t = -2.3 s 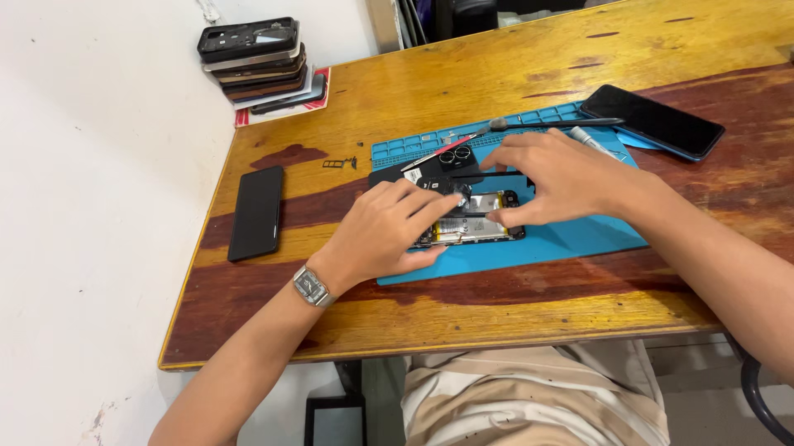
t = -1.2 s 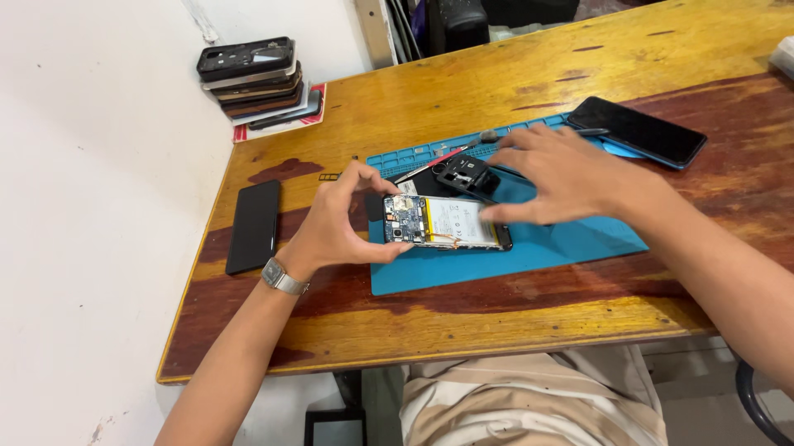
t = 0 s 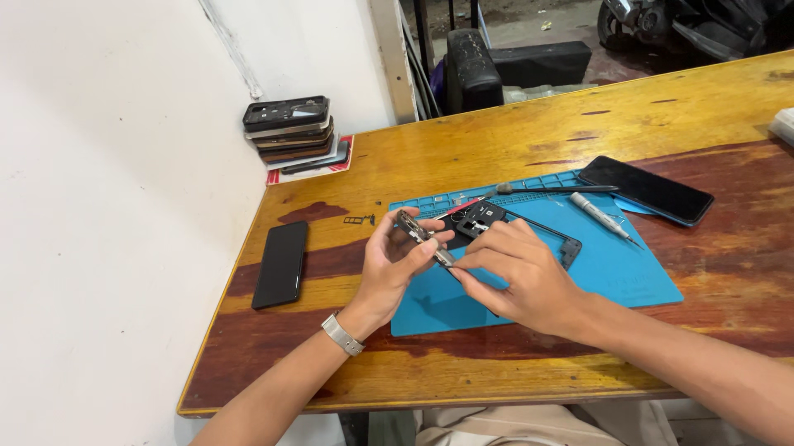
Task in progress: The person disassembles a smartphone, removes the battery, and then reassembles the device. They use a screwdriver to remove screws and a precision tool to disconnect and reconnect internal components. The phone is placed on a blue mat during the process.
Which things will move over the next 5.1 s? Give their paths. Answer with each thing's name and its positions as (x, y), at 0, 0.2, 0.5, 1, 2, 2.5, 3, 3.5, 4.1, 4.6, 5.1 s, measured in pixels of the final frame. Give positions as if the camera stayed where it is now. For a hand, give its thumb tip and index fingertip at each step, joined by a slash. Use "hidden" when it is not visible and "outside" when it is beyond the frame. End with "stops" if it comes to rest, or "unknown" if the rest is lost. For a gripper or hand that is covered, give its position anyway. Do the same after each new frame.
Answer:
black phone midframe: (516, 228) (516, 228) (516, 228) (516, 228) (516, 228) (516, 228) (516, 228) (516, 228) (490, 213) (456, 240) (455, 245)
left hand: (431, 244)/(420, 214) (431, 245)/(420, 214) (435, 250)/(422, 213) (435, 254)/(420, 216) (435, 256)/(418, 218) (436, 260)/(419, 216) (436, 257)/(419, 214) (426, 244)/(399, 197) (438, 264)/(420, 194) (433, 263)/(416, 199) (427, 251)/(416, 194)
right hand: (460, 277)/(461, 270) (461, 274)/(463, 264) (460, 276)/(466, 266) (465, 287)/(465, 269) (457, 280)/(460, 273) (453, 280)/(457, 275) (458, 277)/(458, 271) (516, 268)/(536, 198) (510, 256)/(507, 192) (467, 298)/(470, 219) (476, 301)/(468, 223)

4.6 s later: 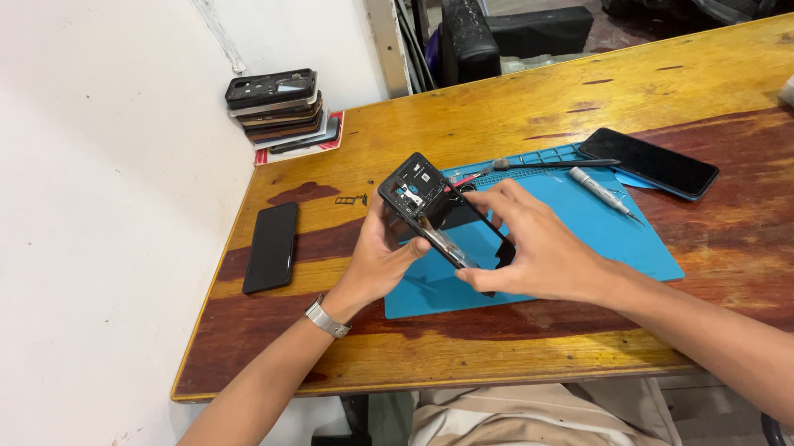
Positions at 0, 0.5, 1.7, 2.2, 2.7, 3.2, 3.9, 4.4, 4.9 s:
black phone midframe: (449, 222) (448, 227) (447, 242) (450, 241) (460, 243) (457, 240) (460, 234) (462, 231) (470, 230)
left hand: (427, 245)/(409, 178) (421, 233)/(408, 174) (425, 239)/(403, 204) (420, 237)/(403, 203) (432, 246)/(422, 213) (426, 240)/(411, 216) (429, 240)/(409, 174) (435, 242)/(395, 164) (446, 264)/(410, 178)
right hand: (463, 280)/(465, 199) (472, 283)/(463, 203) (474, 284)/(450, 246) (467, 280)/(453, 256) (462, 279)/(448, 261) (472, 284)/(448, 223) (472, 279)/(450, 214) (478, 266)/(458, 206) (484, 262)/(463, 204)

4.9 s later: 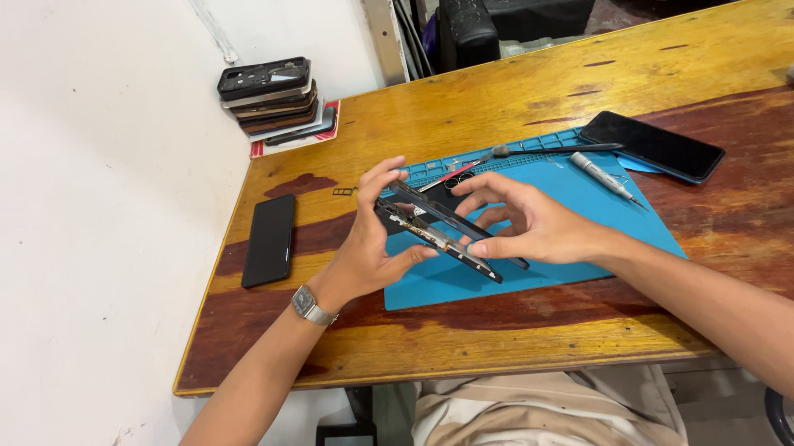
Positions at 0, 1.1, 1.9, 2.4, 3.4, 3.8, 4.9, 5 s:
opened smartphone body with battery: (438, 240) (446, 240) (449, 246) (451, 249) (446, 242) (447, 234) (457, 253) (457, 256)
black phone midframe: (454, 222) (448, 233) (450, 240) (450, 250) (445, 243) (447, 230) (453, 255) (453, 253)
left hand: (437, 257)/(398, 170) (437, 250)/(404, 174) (440, 258)/(413, 180) (429, 253)/(409, 224) (412, 248)/(417, 230) (402, 229)/(409, 216) (421, 302)/(420, 275) (424, 301)/(424, 278)
right hand: (476, 255)/(455, 196) (468, 278)/(441, 212) (471, 289)/(435, 223) (469, 290)/(432, 230) (474, 279)/(438, 223) (477, 262)/(462, 225) (501, 293)/(479, 253) (499, 295)/(475, 256)

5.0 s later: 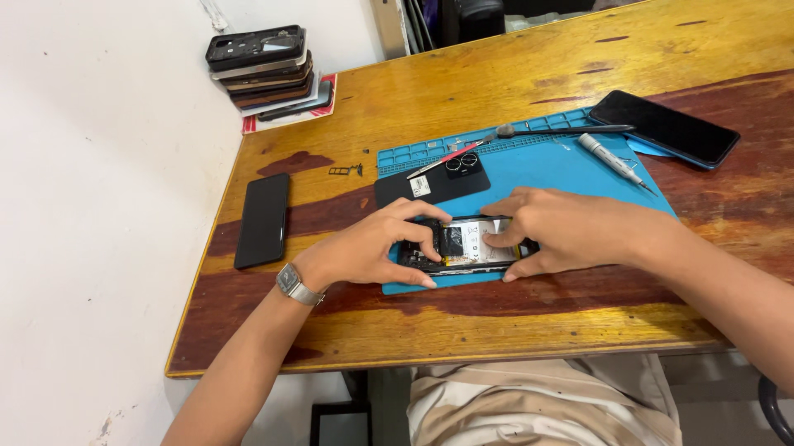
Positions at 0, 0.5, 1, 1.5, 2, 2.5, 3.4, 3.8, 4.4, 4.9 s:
left hand: (428, 292)/(428, 267) (428, 288)/(447, 266) (435, 282)/(454, 266) (448, 282)/(457, 271) (448, 289)/(456, 276) (445, 282)/(452, 268) (437, 287)/(441, 219) (430, 291)/(431, 220) stops
right hand: (506, 286)/(482, 246) (494, 290)/(467, 258) (492, 283)/(467, 265) (496, 284)/(467, 258) (507, 280)/(461, 216) stops

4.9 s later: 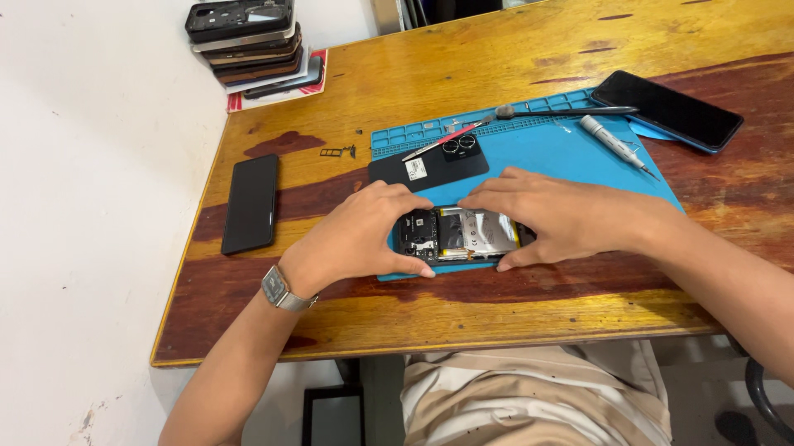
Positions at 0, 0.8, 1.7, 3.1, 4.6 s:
black phone midframe: (459, 234) (448, 222) (441, 219) (455, 226) (450, 243)
left hand: (426, 281)/(424, 208) (420, 257)/(419, 196) (420, 255)/(417, 193) (420, 264)/(418, 198) (413, 282)/(412, 210)
right hand: (500, 274)/(459, 201) (470, 273)/(450, 237) (463, 262)/(444, 226) (513, 255)/(479, 176) (467, 267)/(441, 207)

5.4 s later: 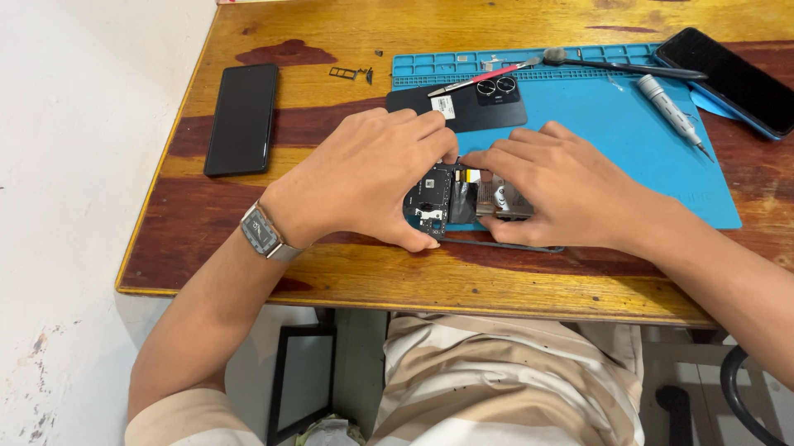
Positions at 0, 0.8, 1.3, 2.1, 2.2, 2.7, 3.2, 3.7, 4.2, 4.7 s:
opened smartphone body with battery: (484, 198) (489, 191) (486, 189) (484, 188) (487, 186) (480, 187) (490, 193) (500, 192) stops
black phone midframe: (479, 206) (485, 192) (484, 189) (482, 188) (484, 186) (477, 188) (487, 196) (499, 194) (498, 198) (499, 202)
left hand: (431, 244)/(440, 162) (431, 235)/(437, 156) (443, 233)/(444, 151) (438, 230)/(442, 149) (438, 229)/(442, 149) (437, 230)/(444, 150) (474, 227)/(467, 208) (481, 225)/(476, 215) (483, 231)/(484, 219) (485, 257)/(487, 229)
right hand: (493, 227)/(468, 163) (535, 244)/(512, 154) (530, 237)/(513, 144) (530, 238)/(510, 147) (532, 232)/(508, 135) (511, 226)/(505, 211) (506, 222)/(506, 212) (518, 237)/(512, 219) (515, 222)/(512, 219) (514, 213)/(506, 210)

